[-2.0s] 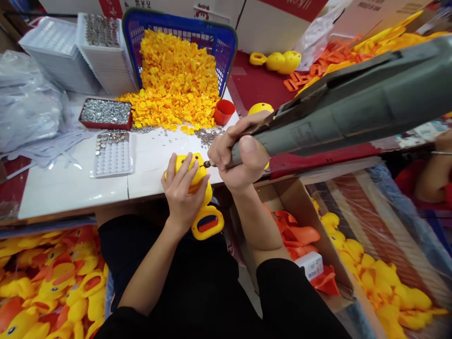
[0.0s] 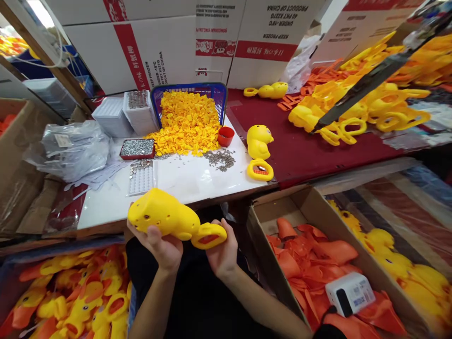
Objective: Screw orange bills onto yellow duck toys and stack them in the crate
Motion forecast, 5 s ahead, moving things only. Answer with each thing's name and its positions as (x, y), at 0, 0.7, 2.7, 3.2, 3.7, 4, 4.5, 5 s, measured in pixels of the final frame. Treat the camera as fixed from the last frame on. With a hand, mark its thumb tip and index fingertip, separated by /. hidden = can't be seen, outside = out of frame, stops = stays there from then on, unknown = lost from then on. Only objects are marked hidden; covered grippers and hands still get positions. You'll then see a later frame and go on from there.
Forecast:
yellow duck toy with loop handle: (174, 218) (123, 244) (123, 268) (143, 239) (176, 228) (180, 224) (184, 223) (180, 228)
orange upper duck bill: hidden hidden outside (135, 212) (188, 205) (198, 203) (205, 205) (198, 207)
left hand: (150, 223)/(139, 200) (93, 253)/(73, 245) (102, 267)/(85, 266) (157, 231)/(127, 212) (193, 227)/(178, 198) (196, 222)/(183, 195) (203, 227)/(189, 197) (201, 227)/(189, 198)
right hand: (224, 216)/(217, 236) (174, 223)/(172, 248) outside (127, 229)/(132, 223) (183, 217)/(182, 212) (193, 217)/(188, 212) (197, 217)/(195, 214) (193, 219)/(193, 216)

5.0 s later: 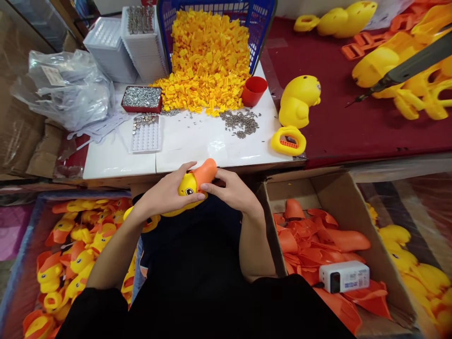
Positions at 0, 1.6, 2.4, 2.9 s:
yellow duck toy with loop handle: (183, 191) (193, 197) (201, 195) (200, 216)
orange upper duck bill: (205, 173) (216, 187) (182, 169) (186, 175)
left hand: (205, 194)/(196, 162) (211, 192)/(201, 170) (196, 192)/(189, 179) (194, 189)/(196, 182)
right hand: (198, 185)/(198, 182) (288, 190)/(288, 193) (277, 177)/(287, 162) unknown

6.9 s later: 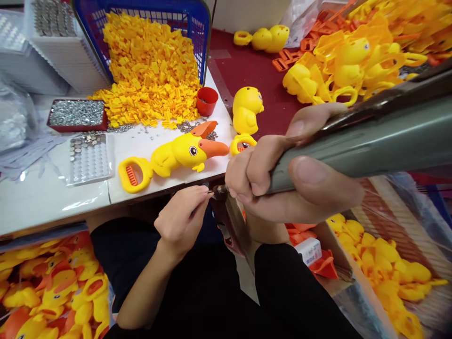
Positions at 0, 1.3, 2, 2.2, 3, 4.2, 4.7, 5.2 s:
yellow duck toy with loop handle: (169, 157) (167, 174) (162, 177) (164, 176) (162, 177) (154, 168) stops
orange upper duck bill: (214, 148) (207, 164) (204, 164) (205, 165) (206, 175) (196, 156) stops
orange lower duck bill: (205, 129) (193, 143) (189, 144) (189, 145) (190, 153) (184, 134) stops
small metal screw: (210, 192) (186, 158) (183, 159) (183, 162) hidden hidden hidden hidden
left hand: (208, 194)/(213, 194) (200, 175)/(186, 148) (201, 175)/(189, 149) (202, 174)/(190, 149) (202, 177)/(190, 149) (152, 136)/(155, 135) (136, 135)/(145, 139) (185, 197)/(172, 189)

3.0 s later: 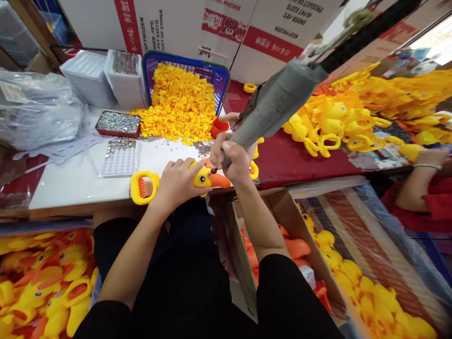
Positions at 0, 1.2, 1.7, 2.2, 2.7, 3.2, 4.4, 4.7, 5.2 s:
gray electric screwdriver: (272, 105) (317, 101) (322, 110) (326, 139) (324, 149) (328, 159) (325, 94) (292, 84) (267, 79)
orange upper duck bill: (220, 181) (218, 164) (218, 164) (218, 164) (218, 164) (218, 164) (220, 169) (219, 170) (216, 169)
orange lower duck bill: (210, 163) (213, 148) (213, 148) (213, 148) (213, 148) (213, 148) (213, 150) (210, 150) (207, 153)
small metal screw: hidden hidden hidden (202, 190) (208, 195) (208, 197) (215, 158) (205, 154) hidden
left hand: (210, 187)/(204, 162) (172, 148)/(174, 147) (163, 145)/(168, 149) (204, 194)/(191, 189) (209, 198)/(195, 196) (211, 202)/(197, 197) (212, 176)/(202, 154) stops
right hand: (223, 139)/(223, 133) (256, 120)/(251, 121) (263, 123)/(260, 125) (306, 135)/(276, 130) (292, 151)/(283, 145) (298, 167)/(294, 150) (269, 105)/(254, 115) (237, 103)/(233, 107) (214, 109)/(219, 114)

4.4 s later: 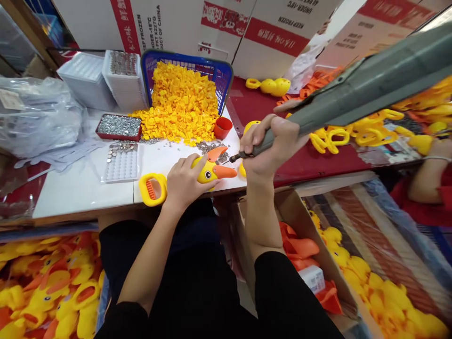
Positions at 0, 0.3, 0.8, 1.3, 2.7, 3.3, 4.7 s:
yellow duck toy with loop handle: (185, 178) (186, 178) (185, 180) (185, 180) (185, 181) (172, 182) (171, 177)
gray electric screwdriver: (346, 94) (306, 83) (278, 79) (252, 87) (333, 87) (377, 109) (371, 110)
orange upper duck bill: (225, 172) (224, 173) (222, 172) (223, 172) (223, 176) (203, 160) (202, 154)
orange lower duck bill: (217, 153) (215, 153) (212, 156) (211, 158) (213, 156) (214, 173) (213, 172)
small metal screw: (222, 164) (210, 159) hidden hidden hidden hidden hidden
left hand: (217, 178)/(206, 156) (216, 178)/(207, 158) (216, 178)/(207, 158) (216, 179)/(205, 159) (197, 186)/(201, 159) (185, 192)/(200, 179) (152, 144)/(158, 143)
right hand: (281, 108)/(262, 118) (245, 105)/(239, 109) (220, 112)/(224, 116) (205, 130)/(207, 117) (277, 100)/(270, 105) (305, 127)/(290, 132) (299, 129)/(288, 128)

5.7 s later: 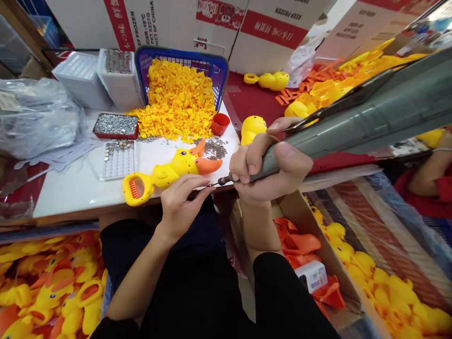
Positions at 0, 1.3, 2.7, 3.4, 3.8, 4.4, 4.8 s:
gray electric screwdriver: (353, 122) (273, 80) (304, 87) (330, 91) (342, 104) (359, 125) (324, 74)
small metal screw: (211, 185) (194, 162) hidden hidden hidden hidden hidden
small metal screw: hidden hidden hidden (162, 144) (194, 185) (204, 189) (201, 160)
left hand: (213, 185)/(212, 183) (203, 175)/(192, 151) (168, 145)/(170, 142) (159, 146)/(162, 148) (193, 185)/(193, 185) (202, 190)/(201, 182) (201, 174)/(190, 146)
right hand: (280, 132)/(275, 132) (215, 111)/(221, 112) (250, 105)/(241, 113) (260, 112)/(260, 117) (283, 107)/(262, 116) (295, 134)/(262, 134) (259, 83)/(238, 100)

